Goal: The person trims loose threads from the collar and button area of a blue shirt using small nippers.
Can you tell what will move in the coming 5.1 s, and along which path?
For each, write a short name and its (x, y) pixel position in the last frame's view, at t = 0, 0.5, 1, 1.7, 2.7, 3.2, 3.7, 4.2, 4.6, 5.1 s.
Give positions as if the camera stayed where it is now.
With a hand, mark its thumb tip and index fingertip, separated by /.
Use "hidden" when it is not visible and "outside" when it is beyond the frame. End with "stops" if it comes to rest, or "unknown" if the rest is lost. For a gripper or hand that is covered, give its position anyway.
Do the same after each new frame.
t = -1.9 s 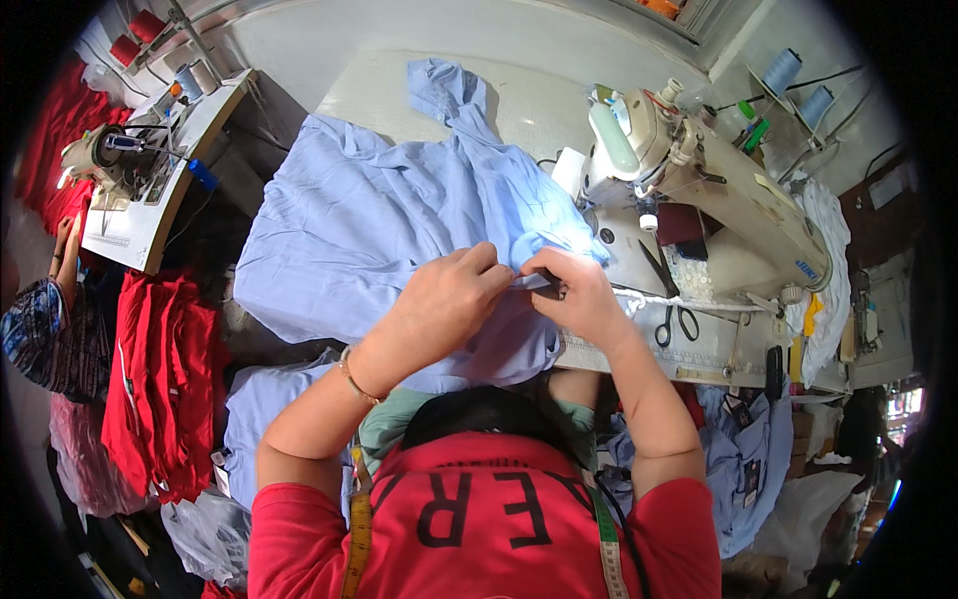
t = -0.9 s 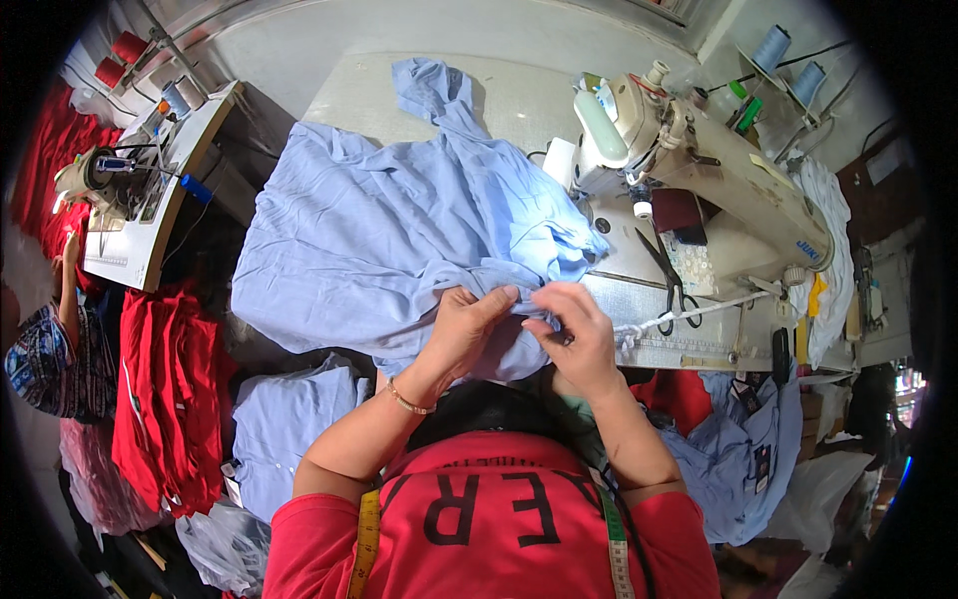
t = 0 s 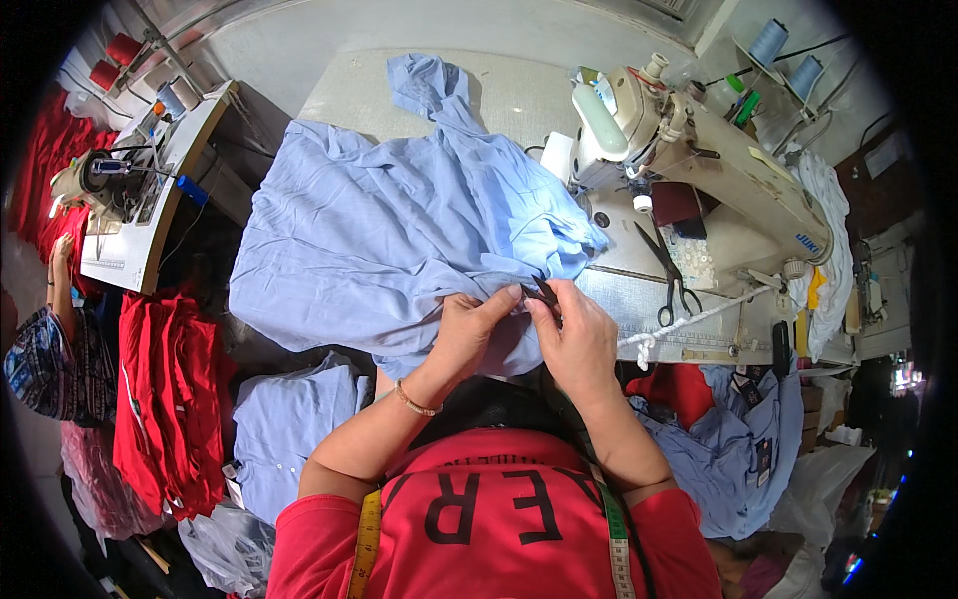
small black thread nippers: (545, 295) (542, 298) (543, 297) hidden (535, 297) (564, 311) (553, 311) (544, 312) (573, 274) (540, 301)
left hand: (513, 288)/(521, 289) (514, 295)/(520, 292) (516, 294)/(522, 290) (514, 296)/(520, 293) (517, 301)/(523, 311) (512, 300)/(517, 306) (515, 297)/(519, 302) (519, 296)/(527, 302) (514, 302)/(520, 309) (515, 309)/(523, 302)

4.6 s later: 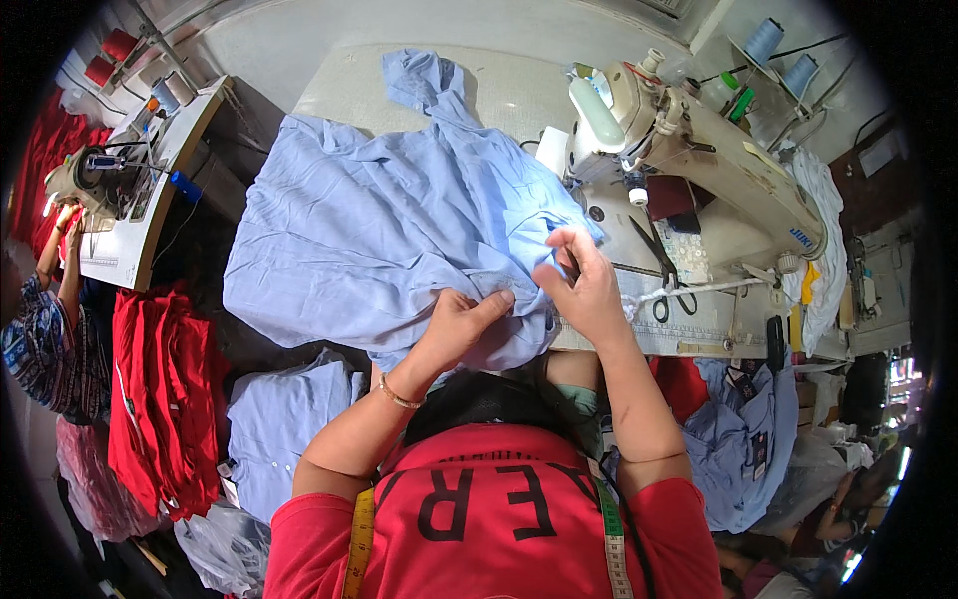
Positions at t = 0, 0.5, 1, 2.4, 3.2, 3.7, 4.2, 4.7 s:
small black thread nippers: (569, 267) (536, 293) (532, 294) (572, 292) (533, 282) (556, 240) (554, 252) (576, 298)
left hand: (509, 295)/(516, 302) (511, 302)/(518, 296) (511, 301)/(519, 297) (509, 288)/(512, 302) (470, 262)/(489, 273) (519, 267)/(515, 240) (503, 241)/(514, 258) (514, 278)/(520, 260)
right hand: (534, 267)/(554, 249) (524, 304)/(539, 283) (523, 304)/(536, 289) (542, 289)/(549, 285) (508, 282)/(515, 255) (533, 238)/(532, 254) (522, 267)/(523, 269) (538, 246)/(532, 261)

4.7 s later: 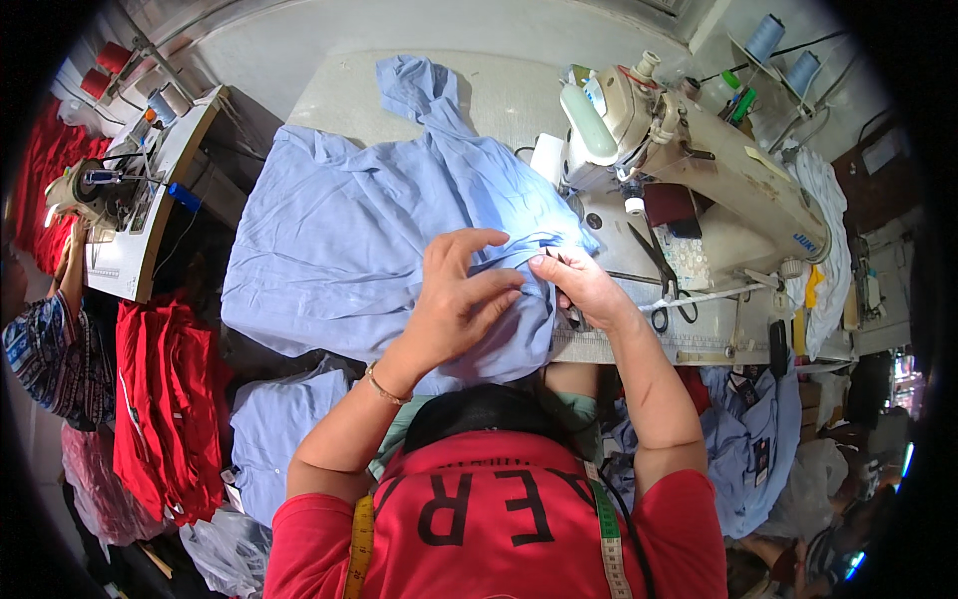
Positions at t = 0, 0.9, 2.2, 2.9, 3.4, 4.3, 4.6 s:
small black thread nippers: (570, 310) (567, 321) hidden hidden (547, 267) (545, 338) (550, 296)
left hand: (507, 292)/(512, 274) (505, 299)/(504, 287) (509, 306)/(511, 294) (516, 307)/(524, 287) (525, 318)/(519, 312) (504, 294)/(502, 305) (501, 291)/(495, 303)
right hand: (532, 258)/(525, 273) (528, 265)/(526, 281) (525, 277)/(529, 292) (531, 270)/(537, 282) (526, 268)/(533, 270) (524, 346)/(529, 303) (523, 293)/(533, 293)

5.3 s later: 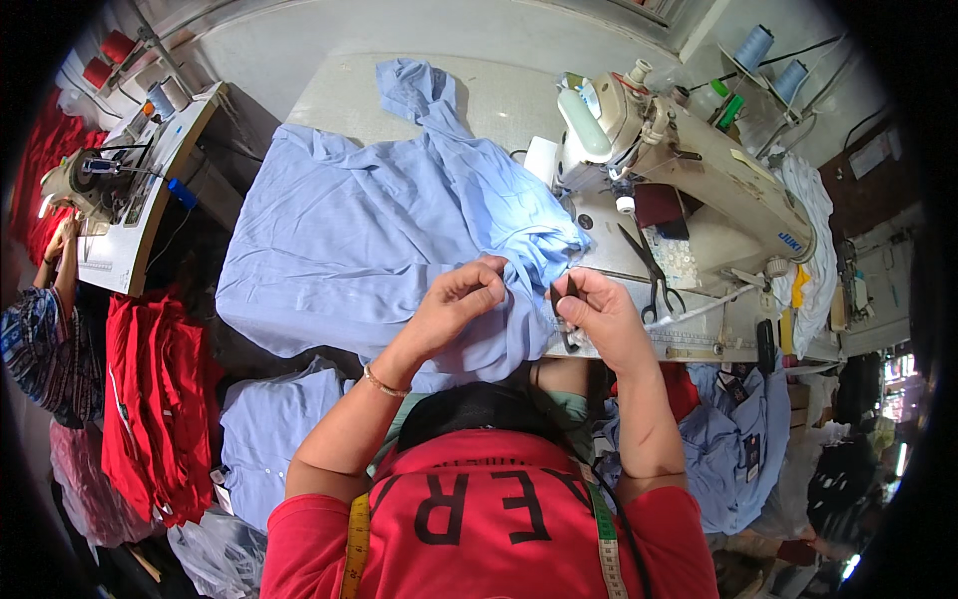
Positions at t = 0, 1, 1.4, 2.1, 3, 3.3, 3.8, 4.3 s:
small black thread nippers: (564, 302) (522, 286) (547, 279) (533, 283) (545, 275) (558, 262) (574, 251) (578, 253)
left hand: (499, 294)/(498, 303) (507, 295)/(506, 302) (484, 271)/(488, 271) (492, 267)/(497, 280) (444, 247)/(451, 260) (480, 263)/(476, 255) (499, 234)/(506, 246) (525, 268)/(528, 238)
right hand: (553, 307)/(549, 287) (520, 294)/(530, 286) (534, 285)/(541, 268) (525, 292)/(528, 274) (526, 279)/(542, 253) (532, 275)/(537, 264) (553, 248)/(558, 246) (552, 252)/(561, 251)

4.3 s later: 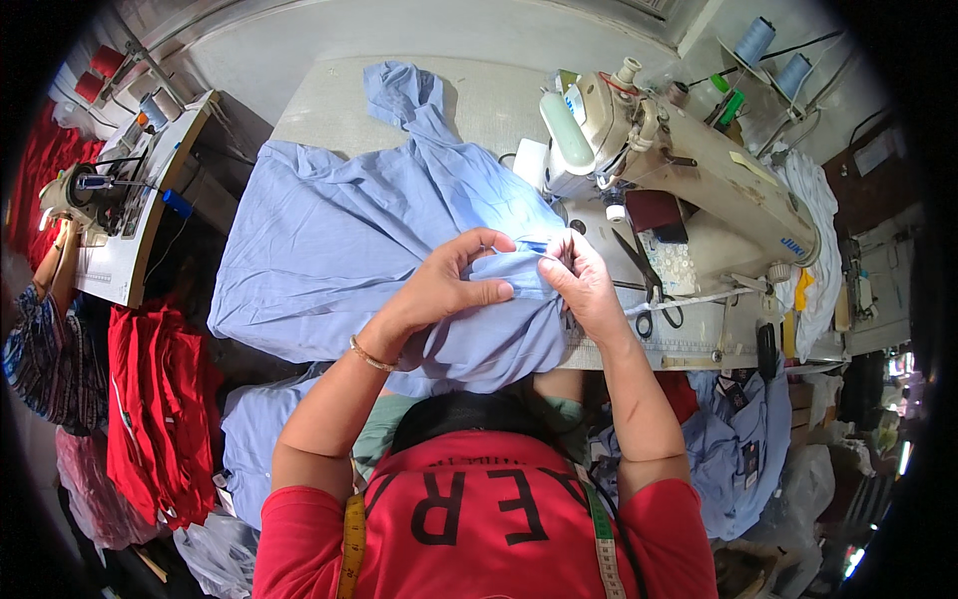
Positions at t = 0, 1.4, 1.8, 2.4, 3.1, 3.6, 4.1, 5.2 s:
small black thread nippers: (567, 264) (529, 310) (523, 315) (546, 294) (557, 300) (541, 350) (556, 291) (507, 367)
left hand: (511, 281)/(514, 249) (509, 289)/(512, 252) (504, 290)/(504, 255) (497, 295)/(501, 256) (517, 366)/(519, 353) (503, 306)/(497, 319) (507, 315)/(508, 307) (499, 300)/(502, 310)
right hand: (540, 263)/(550, 262) (522, 317)/(528, 300) (524, 304)/(530, 297) (518, 308)/(517, 269) (529, 299)/(527, 276) (517, 349)/(524, 335) (522, 282)/(528, 286) (510, 352)/(503, 335)

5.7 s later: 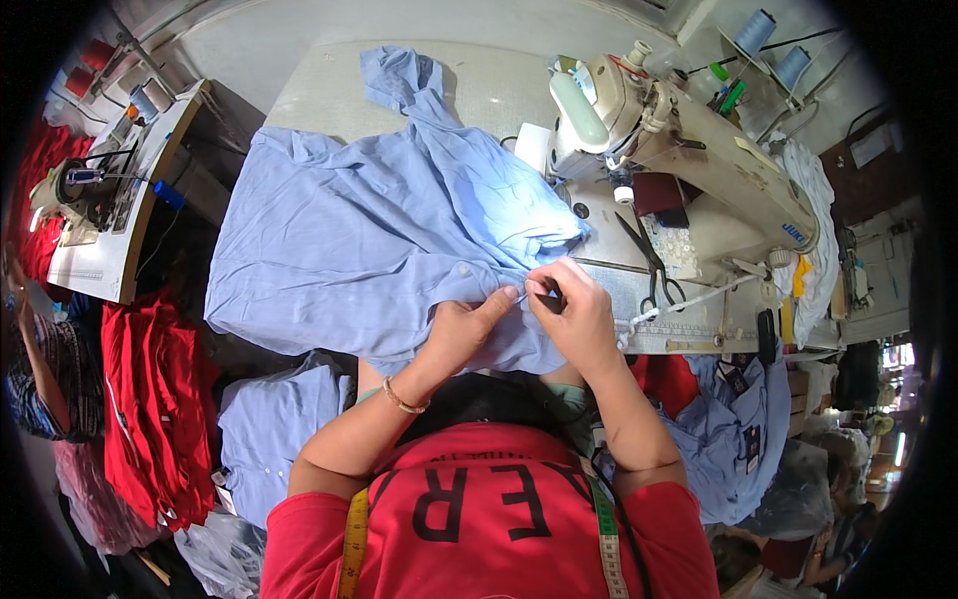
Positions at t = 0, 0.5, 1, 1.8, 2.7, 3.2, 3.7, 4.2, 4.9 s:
small black thread nippers: (551, 301) (561, 291) (549, 317) (568, 297) (574, 304) (558, 310) (573, 300) (560, 298) (626, 251)
left hand: (506, 295)/(501, 299) (513, 295)/(511, 299) (509, 291)/(482, 330) (517, 297)/(513, 297) (521, 300)/(519, 303) (517, 298)/(508, 305) (515, 304)/(494, 322) (507, 306)/(492, 323) (506, 299)/(508, 304)
right hand: (530, 291)/(536, 277) (528, 290)/(529, 287) (533, 303)/(534, 289) (540, 291)/(551, 278) (542, 299)/(543, 296) (545, 298)/(547, 290) (544, 303)/(548, 300) (555, 301)/(545, 285) (517, 307)/(523, 289)

